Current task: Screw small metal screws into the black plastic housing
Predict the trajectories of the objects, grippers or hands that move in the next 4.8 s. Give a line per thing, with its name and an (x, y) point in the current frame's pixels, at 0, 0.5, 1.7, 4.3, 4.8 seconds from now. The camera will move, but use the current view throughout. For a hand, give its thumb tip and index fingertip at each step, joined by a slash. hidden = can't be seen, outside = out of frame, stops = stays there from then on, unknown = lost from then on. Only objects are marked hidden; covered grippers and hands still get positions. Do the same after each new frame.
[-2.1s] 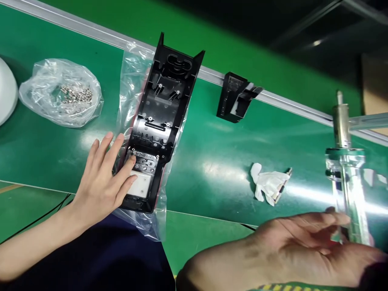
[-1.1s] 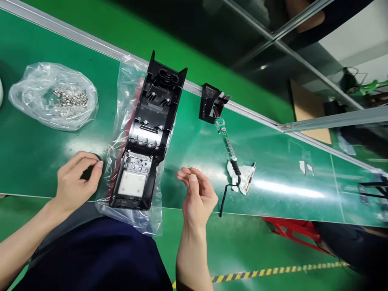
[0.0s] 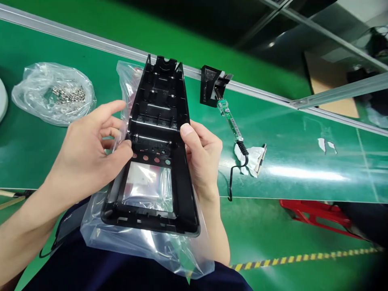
black plastic housing on clear bag: (155, 145) (153, 143) (148, 138) outside outside
left hand: (130, 138)/(131, 103) (134, 136)/(119, 101) (134, 144)/(134, 116) unknown
right hand: (181, 123)/(174, 120) (180, 122)/(175, 127) (174, 94)/(190, 84) outside unknown

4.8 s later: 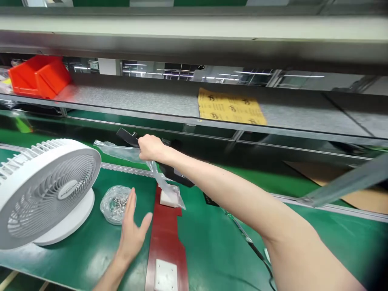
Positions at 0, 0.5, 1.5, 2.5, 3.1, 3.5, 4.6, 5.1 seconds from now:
black plastic housing on clear bag: (156, 158) (177, 221) (166, 241) (163, 224) stops
left hand: (145, 212)/(133, 190) (165, 205)/(154, 179) (157, 223)/(160, 201) (154, 215)/(156, 201) (147, 199)/(141, 190) (154, 201)/(155, 193) unknown

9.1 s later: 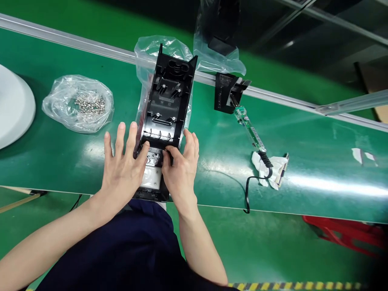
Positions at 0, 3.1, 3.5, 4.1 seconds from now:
soldering iron with clear handle: (251, 132) hidden (239, 156) (212, 140)
left hand: (142, 157)/(147, 143) (110, 137)/(116, 136) (111, 133)/(116, 131) (110, 132)/(115, 130)

